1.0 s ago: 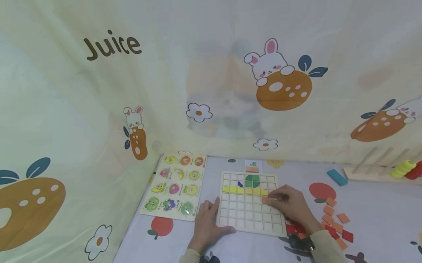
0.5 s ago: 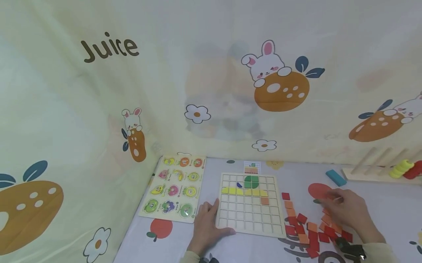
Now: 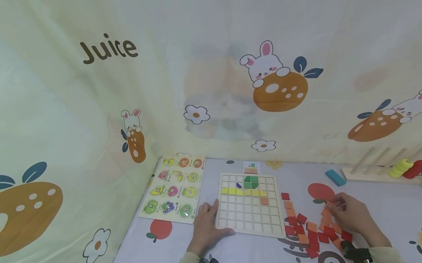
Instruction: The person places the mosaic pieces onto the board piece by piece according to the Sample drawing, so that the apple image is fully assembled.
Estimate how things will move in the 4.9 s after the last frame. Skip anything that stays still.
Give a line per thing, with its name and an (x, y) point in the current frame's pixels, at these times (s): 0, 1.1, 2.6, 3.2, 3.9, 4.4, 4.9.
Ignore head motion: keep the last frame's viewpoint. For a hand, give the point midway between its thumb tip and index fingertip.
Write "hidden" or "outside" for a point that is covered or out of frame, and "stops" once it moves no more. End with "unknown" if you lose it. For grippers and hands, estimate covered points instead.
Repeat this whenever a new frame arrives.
orange square mosaic tile: (330, 205) (271, 205) (265, 209) stops
orange square mosaic tile: (288, 205) hidden (288, 204) (288, 198) (264, 198) (258, 200) (257, 201)
right hand: (331, 200) (275, 202) (291, 199) (288, 193) (267, 194) (262, 198) (261, 198)

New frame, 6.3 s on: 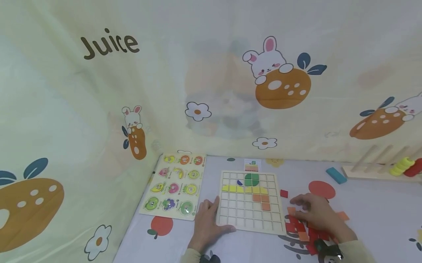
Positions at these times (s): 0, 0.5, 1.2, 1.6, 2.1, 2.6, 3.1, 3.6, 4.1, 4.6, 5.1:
orange square mosaic tile: (291, 210) (292, 207) (264, 201) (258, 205) stops
orange square mosaic tile: (326, 211) (326, 211) (326, 211) (326, 211) (326, 211) (327, 211) (327, 211) (328, 203) (282, 196) (253, 199) (249, 197)
right hand: (294, 205) (293, 202) (267, 199) (262, 202) (262, 202) (290, 197) (327, 210) (325, 202) (285, 191) (257, 195) (254, 195)

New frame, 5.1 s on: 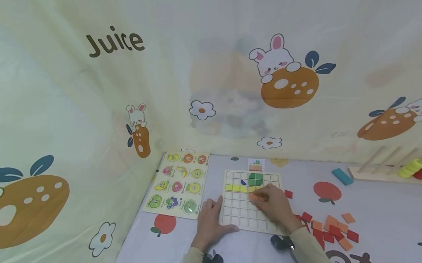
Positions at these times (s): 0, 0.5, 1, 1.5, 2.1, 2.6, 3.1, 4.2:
orange square mosaic tile: (317, 226) (317, 226) (317, 226) (317, 226) (316, 224) (308, 211) (278, 201) (253, 205)
right hand: (257, 195) (258, 194) (264, 194) (314, 213) (317, 221) (307, 205) (282, 198) (257, 201)

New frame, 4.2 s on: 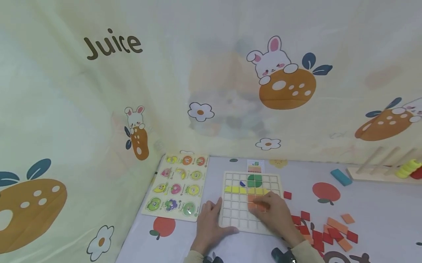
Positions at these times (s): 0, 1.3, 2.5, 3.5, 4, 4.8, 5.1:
orange square mosaic tile: hidden (307, 239) (311, 230) (255, 194) (245, 199) stops
right hand: (257, 202) (301, 233) (311, 228) (260, 191) (250, 197) stops

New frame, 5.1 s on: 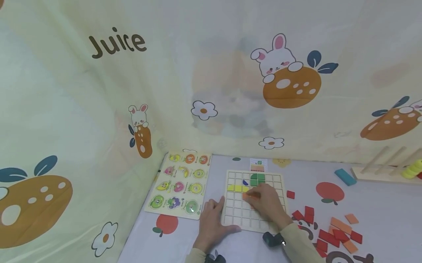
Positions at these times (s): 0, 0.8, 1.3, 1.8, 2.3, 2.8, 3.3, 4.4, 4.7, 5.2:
orange square mosaic tile: (335, 222) (335, 222) (334, 223) (324, 202) (286, 191) (250, 203) (247, 205) stops
red square mosaic tile: (339, 235) (339, 235) (339, 235) (339, 235) (339, 235) (339, 235) (339, 235) (339, 235) (337, 232) (332, 222)
right hand: (252, 194) (336, 218) (336, 221) (325, 195) (290, 189) (255, 200) (252, 201) unknown

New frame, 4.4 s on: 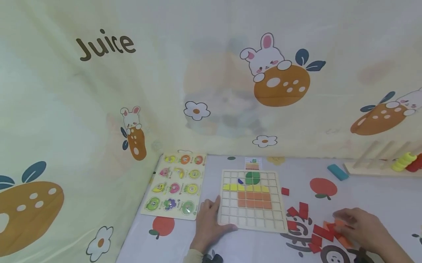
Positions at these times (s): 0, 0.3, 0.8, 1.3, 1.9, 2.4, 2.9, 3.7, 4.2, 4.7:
orange square mosaic tile: (328, 226) (328, 226) (328, 226) (327, 225) (315, 201) (256, 188) (236, 195) stops
red square mosaic tile: (333, 229) (331, 226) (326, 217) (321, 216) stops

